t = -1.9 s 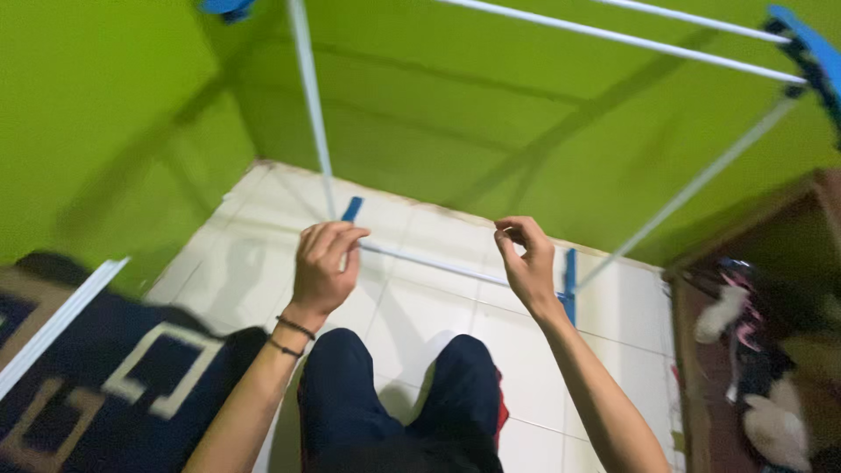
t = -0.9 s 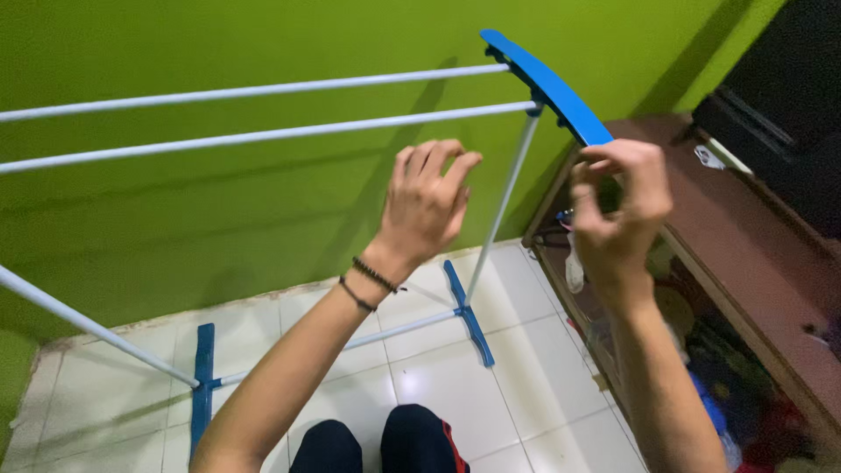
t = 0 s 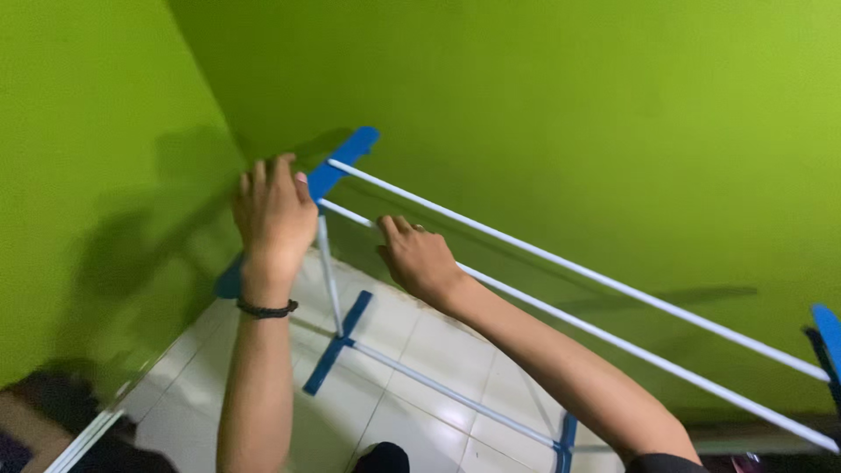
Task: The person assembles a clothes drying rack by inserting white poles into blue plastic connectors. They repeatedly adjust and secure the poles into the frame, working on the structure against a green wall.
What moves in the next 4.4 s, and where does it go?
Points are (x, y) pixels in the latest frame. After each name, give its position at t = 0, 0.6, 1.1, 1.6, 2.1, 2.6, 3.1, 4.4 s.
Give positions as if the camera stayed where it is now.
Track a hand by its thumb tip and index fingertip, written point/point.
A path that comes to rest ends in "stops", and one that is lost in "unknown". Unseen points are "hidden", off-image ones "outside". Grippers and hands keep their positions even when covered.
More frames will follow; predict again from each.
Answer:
white rack pole: (552, 258) (346, 206) (530, 251) (530, 251) (567, 234) (547, 226) (540, 218) (529, 208)
left hand: (300, 177)/(289, 160) (295, 208)/(289, 201) (345, 188)/(337, 163) (681, 297)/(685, 285) (754, 332)/(754, 328) (765, 336)/(722, 338) (760, 338)/(730, 339) (775, 339)/(727, 336)
right hand: (379, 251)/(384, 225) (376, 246)/(380, 219) (591, 225)/(588, 214) (803, 318)/(839, 310) (818, 316)/(815, 330) (819, 315)/(809, 335) (824, 324)/outside (789, 371)/(838, 333)

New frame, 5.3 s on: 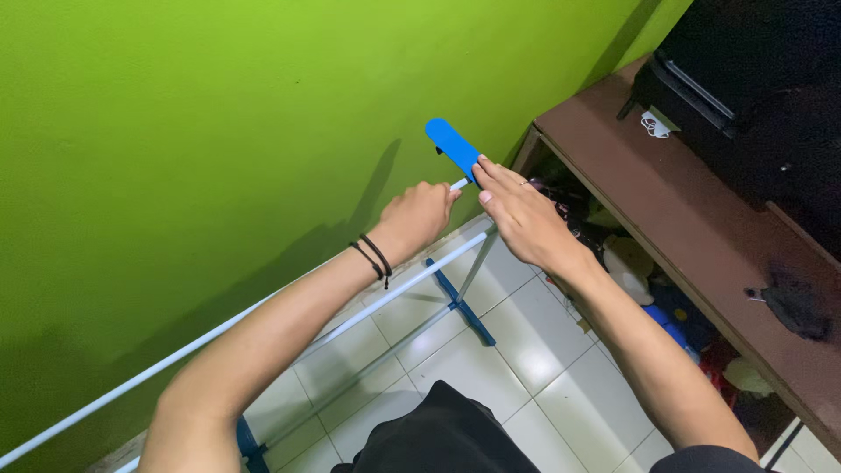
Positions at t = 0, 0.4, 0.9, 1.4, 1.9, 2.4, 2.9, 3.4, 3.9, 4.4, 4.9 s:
white rack pole: (243, 315) (202, 337) (242, 308) (157, 378) (242, 313) (281, 295) (307, 282) (335, 269) (445, 198) (290, 302) (251, 314)
left hand: (456, 196)/(440, 205) (457, 185)/(435, 206) (456, 198)/(438, 205) (457, 183)/(437, 206) (456, 199)/(437, 207) (432, 211)/(449, 177) (429, 217)/(436, 192) (446, 197)/(430, 218) (413, 232)/(432, 195) (423, 220)/(436, 180) (431, 204)/(431, 194)

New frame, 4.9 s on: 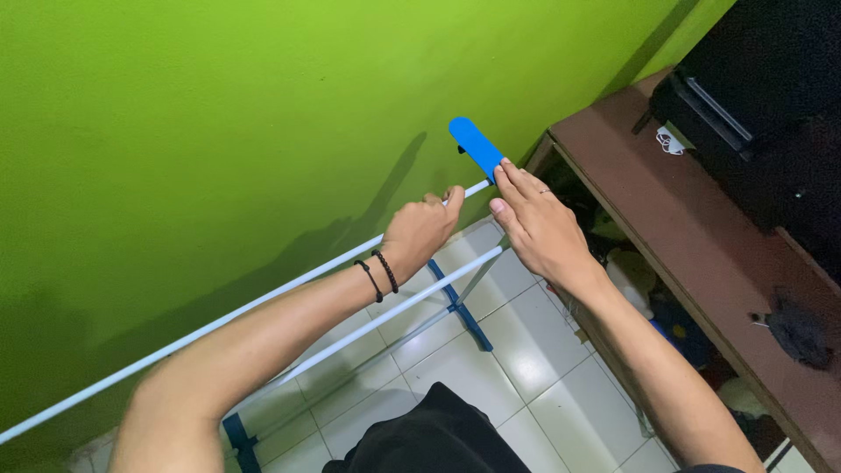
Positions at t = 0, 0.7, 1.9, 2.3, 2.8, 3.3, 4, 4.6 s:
white rack pole: (252, 307) (328, 280) (195, 331) (304, 285) (174, 351) (350, 268) (316, 276) (344, 266)
left hand: (443, 207)/(444, 196) (462, 196)/(444, 217) (462, 189)/(444, 208) (448, 211)/(449, 197) (466, 201)/(455, 206) (469, 189)/(456, 212) (459, 204)/(448, 207) (466, 191)/(447, 209)

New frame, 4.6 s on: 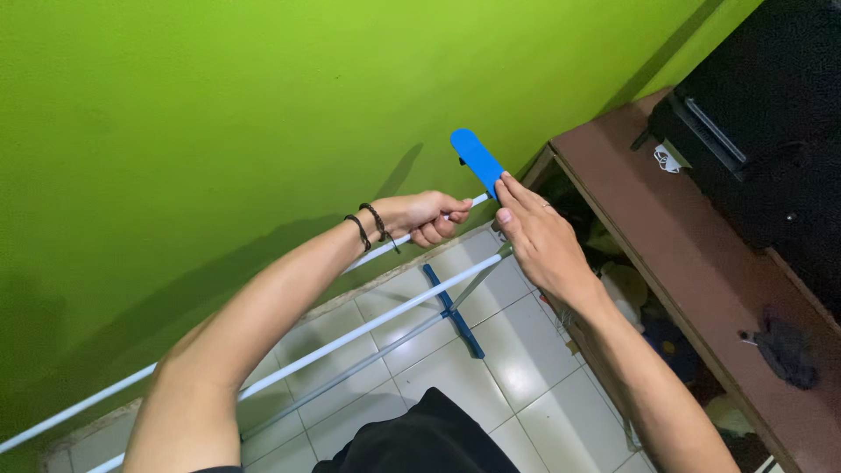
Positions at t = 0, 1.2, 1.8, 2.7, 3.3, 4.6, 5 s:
white rack pole: (344, 269) (156, 356) (294, 284) (346, 272) (316, 275) (256, 310) (149, 367)
left hand: (468, 200)/(449, 217) (476, 202)/(456, 224) (450, 222)/(455, 204) (471, 193)/(456, 215) (461, 213)/(456, 208) (461, 207)/(456, 204) (477, 197)/(463, 216)

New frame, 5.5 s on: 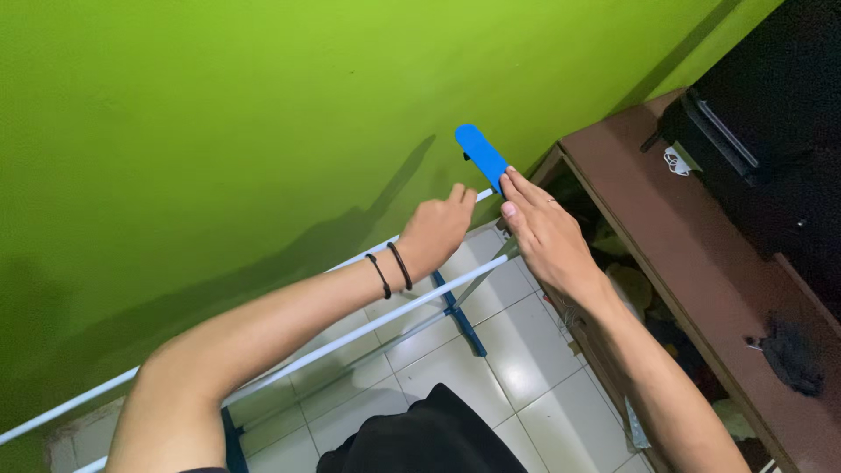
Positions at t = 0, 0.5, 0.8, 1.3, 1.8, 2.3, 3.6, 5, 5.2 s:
white rack pole: (328, 271) (307, 285) (189, 326) (325, 285) (318, 286) (131, 368) (182, 311) (450, 158) (353, 284)
left hand: (467, 214)/(463, 202) (454, 215)/(467, 184) (459, 216)/(457, 208) (468, 199)/(462, 216) (459, 216)/(464, 184) (474, 202)/(461, 214) (479, 195)/(466, 215) (449, 170)/(437, 186) (431, 151)/(421, 164)
right hand: (508, 205)/(505, 178) (507, 205)/(505, 179) (507, 206)/(504, 179) (505, 202)/(503, 175) (505, 204)/(504, 177) (508, 204)/(504, 178) (509, 202)/(503, 175) (465, 220)/(471, 171) (418, 220)/(420, 175)

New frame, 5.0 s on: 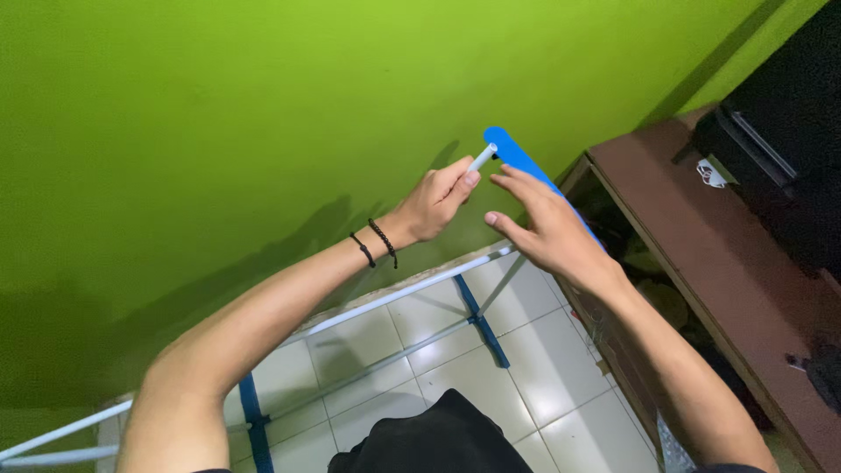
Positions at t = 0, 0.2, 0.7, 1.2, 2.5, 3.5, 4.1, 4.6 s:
white rack pole: (476, 163) (382, 274) (296, 234) outside outside outside outside outside
left hand: (475, 173)/(463, 189) (458, 153)/(449, 167) (219, 110)/(275, 113) outside outside outside outside outside
right hand: (488, 219)/(495, 175) (444, 219)/(447, 179) (311, 233)/(316, 228) (140, 299)/(145, 285) outside outside outside outside

